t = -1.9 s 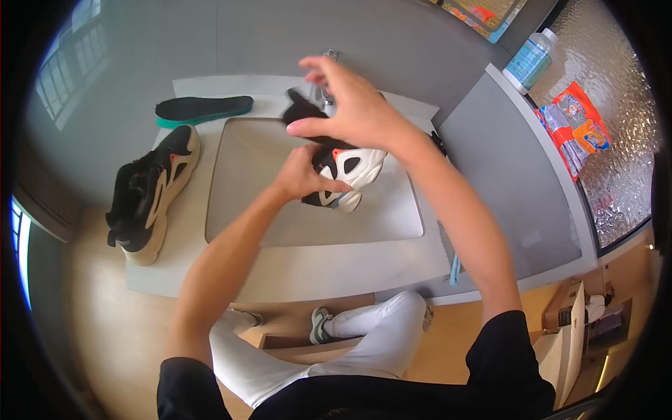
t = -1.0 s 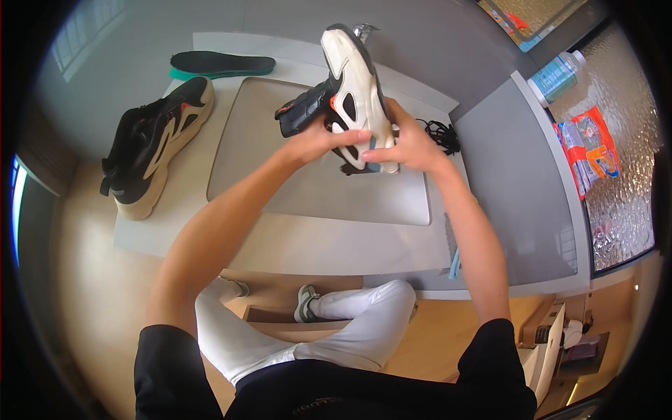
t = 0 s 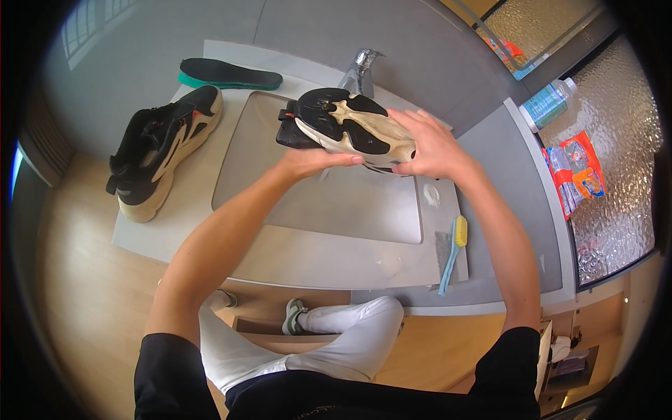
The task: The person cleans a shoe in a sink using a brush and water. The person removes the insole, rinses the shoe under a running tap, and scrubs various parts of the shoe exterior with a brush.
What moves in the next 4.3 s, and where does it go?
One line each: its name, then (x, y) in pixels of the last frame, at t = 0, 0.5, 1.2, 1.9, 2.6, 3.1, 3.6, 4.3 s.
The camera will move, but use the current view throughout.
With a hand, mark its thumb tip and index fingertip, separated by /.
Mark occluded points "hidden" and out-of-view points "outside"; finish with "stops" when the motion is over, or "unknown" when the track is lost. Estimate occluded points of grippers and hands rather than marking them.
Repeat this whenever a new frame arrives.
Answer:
black and white sneaker: (346, 126) (343, 133) (358, 125) (394, 182) (340, 119) (362, 137) (332, 115) (178, 313)
left hand: (363, 163)/(356, 124) (355, 171)/(349, 129) (385, 178)/(376, 130) (367, 212)/(400, 160) (292, 91)/(307, 84) (315, 96)/(336, 96) (307, 67)/(321, 51) (138, 293)/(139, 282)
right hand: (400, 167)/(392, 113) (397, 165)/(386, 117) (363, 194)/(392, 138) (390, 213)/(434, 150) (377, 162)/(387, 103) (393, 185)/(407, 137) (363, 179)/(359, 144) (170, 311)/(172, 293)

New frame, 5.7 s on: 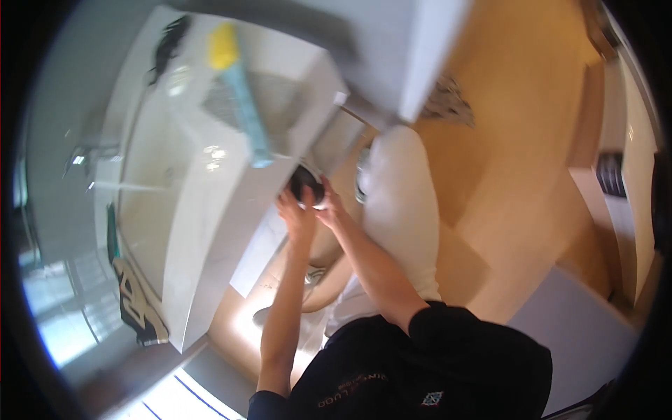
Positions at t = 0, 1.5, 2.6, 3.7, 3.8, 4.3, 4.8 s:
black and white sneaker: (306, 186) (304, 211) stops
chrome faucet lever: (77, 160) (86, 154) (87, 136) (83, 153) stops
round metal drain stopper: hidden (150, 217) (168, 191) stops
left hand: (309, 189)/(286, 179) (157, 328)/(150, 336) stops
right hand: (323, 176)/(311, 182) (80, 199)/(65, 182) (189, 173)/(189, 173) (84, 176)/(74, 184) (84, 171)/(75, 178) stops

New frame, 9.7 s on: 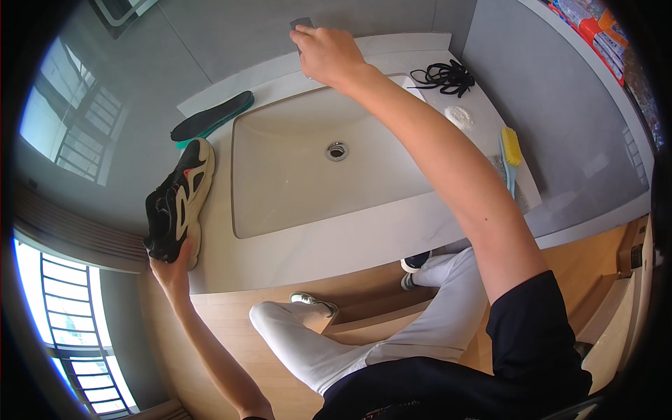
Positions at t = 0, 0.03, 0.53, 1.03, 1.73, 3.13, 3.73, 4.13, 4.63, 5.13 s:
right hand: (311, 51)/(303, 44) (311, 51)/(303, 44) (310, 51)/(301, 39) (349, 143)/(348, 150) (295, 31)/(295, 28) (307, 30)/(313, 38) (348, 144)/(341, 148) (358, 155)/(356, 155) (357, 166)/(356, 162) (356, 173)/(340, 153)

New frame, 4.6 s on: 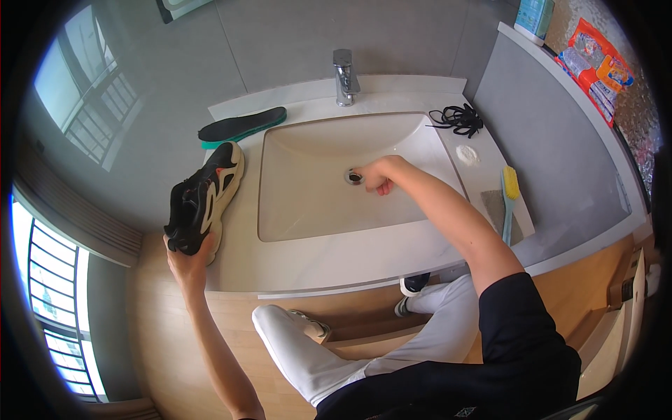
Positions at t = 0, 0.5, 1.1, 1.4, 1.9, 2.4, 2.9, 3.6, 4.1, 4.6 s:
black and beige sneaker: (205, 198) (205, 199) (205, 200) (206, 199) (206, 199) (206, 198) (208, 197) (335, 162) (364, 167) (365, 167)
left hand: (208, 237)/(184, 223) (209, 238)/(185, 222) (208, 238)/(185, 223) (210, 237)/(183, 223) (211, 238)/(185, 224) (213, 235)/(186, 223) (215, 234)/(189, 216) (327, 187)/(319, 144) (317, 184)/(309, 167) (307, 175)/(302, 168)
right hand: (372, 191)/(371, 187) (371, 197)/(357, 178) (373, 203)/(360, 175) (370, 202)/(363, 179) (361, 83)/(359, 79) (352, 76)/(343, 65) (377, 130)/(375, 125) (340, 159)/(358, 160) (397, 123)/(393, 133) (394, 122)/(391, 134)

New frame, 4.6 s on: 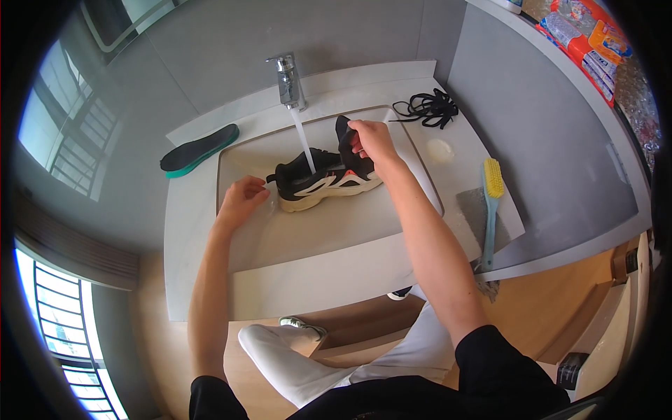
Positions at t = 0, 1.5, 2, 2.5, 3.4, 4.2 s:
black and beige sneaker: (326, 176) (307, 172) (306, 170) (298, 176) (319, 187) (314, 182)
left hand: (267, 192)/(263, 185) (260, 175)/(261, 172) (286, 202)/(268, 161) (273, 199)/(254, 161) (293, 216)/(279, 180) (289, 208)/(278, 179)
right hand: (352, 123)/(351, 136) (338, 121)/(330, 125) (343, 115)/(330, 118) (336, 135)/(332, 146) (342, 137)/(342, 149) (345, 129)/(344, 143)

